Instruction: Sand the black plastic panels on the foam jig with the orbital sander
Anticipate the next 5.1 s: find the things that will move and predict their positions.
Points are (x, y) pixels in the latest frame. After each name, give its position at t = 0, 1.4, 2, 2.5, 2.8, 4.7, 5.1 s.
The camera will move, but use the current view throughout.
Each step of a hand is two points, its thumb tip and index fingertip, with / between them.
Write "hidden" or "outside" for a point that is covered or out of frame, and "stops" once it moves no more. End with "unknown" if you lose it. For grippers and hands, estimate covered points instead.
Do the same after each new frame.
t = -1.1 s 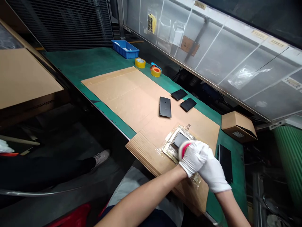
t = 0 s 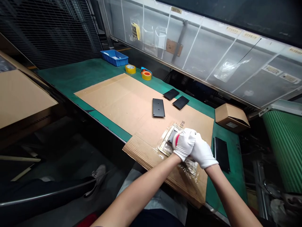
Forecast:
orbital sander with red pad: (180, 140) (184, 140) (185, 155) (193, 150) (199, 146) (208, 139) (208, 139)
black plastic panel: (173, 137) (173, 137) (173, 137) (173, 137) (173, 137) hidden (124, 111)
black plastic panel: hidden hidden hidden hidden outside hidden (234, 154)
left hand: (192, 138)/(197, 140) (196, 134)/(201, 136) (201, 145)/(206, 145) (213, 147)/(217, 151) (201, 140)/(204, 135) unknown
right hand: (187, 149)/(188, 138) (193, 147)/(194, 136) (197, 154)/(196, 145) (204, 155)/(205, 149) (198, 140)/(199, 134) unknown

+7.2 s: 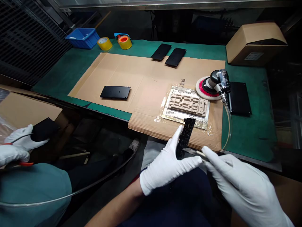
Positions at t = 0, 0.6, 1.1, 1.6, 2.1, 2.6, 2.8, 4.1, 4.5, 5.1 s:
orbital sander with red pad: (212, 84) (212, 84) (212, 84) (212, 84) (212, 84) (204, 82) (206, 83) (174, 98) (176, 101) (180, 96)
black plastic panel: (185, 139) (186, 139) (181, 150) (176, 127) (179, 102) (185, 103) (185, 103) (188, 109) stops
pale-handled trimming knife: (201, 154) (200, 153) (264, 125) (242, 121) stops
left hand: (207, 160)/(185, 122) (207, 160)/(184, 121) (190, 149)/(200, 155) (188, 128)/(193, 120) (183, 114)/(184, 101) (186, 113)/(182, 100) (185, 110)/(182, 99) (175, 70)/(180, 74) (175, 73)/(181, 75) (146, 92)/(149, 91)
right hand: (211, 165)/(204, 148) (212, 167)/(204, 148) (252, 131)/(259, 120) (181, 148)/(185, 116) (181, 112)/(181, 95) (196, 87)/(205, 72) (212, 67)/(217, 68) unknown

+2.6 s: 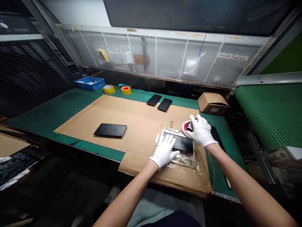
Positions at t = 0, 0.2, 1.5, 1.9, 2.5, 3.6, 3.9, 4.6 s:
orbital sander with red pad: (191, 128) (192, 128) (169, 140) (171, 143) (174, 137) (171, 139) (176, 138) (185, 137)
black plastic panel: (178, 143) (179, 144) (181, 149) stops
left hand: (180, 153)/(176, 141) (179, 150)/(175, 140) (169, 119)/(173, 121) (170, 121)/(173, 122) (144, 132)/(147, 131) (146, 137)/(147, 134) stops
right hand: (186, 131)/(190, 121) (194, 119)/(197, 119) unknown

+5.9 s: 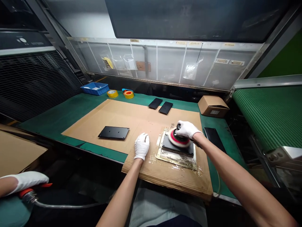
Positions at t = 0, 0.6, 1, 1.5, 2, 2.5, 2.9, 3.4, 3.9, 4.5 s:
orbital sander with red pad: (179, 137) (189, 143) (187, 141) (178, 141) (172, 142) (173, 142) (178, 140) (181, 149) (176, 141) (176, 141)
right hand: (178, 131)/(178, 128) (188, 137)/(190, 134) (187, 138)/(189, 136) (177, 137)/(178, 135) (171, 138)/(172, 136) (172, 139)/(174, 137) (176, 138)/(178, 136) (180, 142)/(182, 138) (174, 137)/(176, 136) (173, 138)/(175, 136)

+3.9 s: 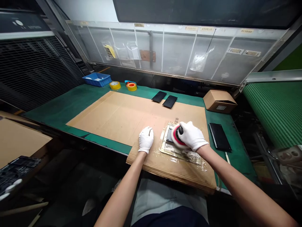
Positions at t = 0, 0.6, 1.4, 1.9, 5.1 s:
orbital sander with red pad: (180, 135) (180, 135) (192, 139) (185, 137) (176, 139)
left hand: (151, 130)/(152, 128) (151, 130)/(152, 128) (151, 130)/(152, 128) (151, 130)/(152, 128) (195, 141)/(194, 133)
right hand: (178, 131)/(181, 130) (178, 132)/(179, 130) (190, 137)/(191, 133) (185, 132)/(187, 130) (187, 142)/(186, 141)

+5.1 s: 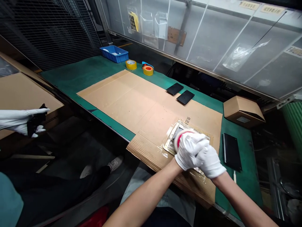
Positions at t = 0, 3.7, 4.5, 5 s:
orbital sander with red pad: (184, 141) (200, 129) (212, 131) (212, 131)
black plastic panel: (177, 132) (177, 132) (181, 126) (187, 155)
left hand: (208, 152)/(210, 143) (202, 120)/(204, 116) (197, 159)/(186, 135) (180, 139)/(200, 143)
right hand: (195, 148)/(194, 145) (198, 120)/(201, 117) (187, 140)/(196, 121) unknown

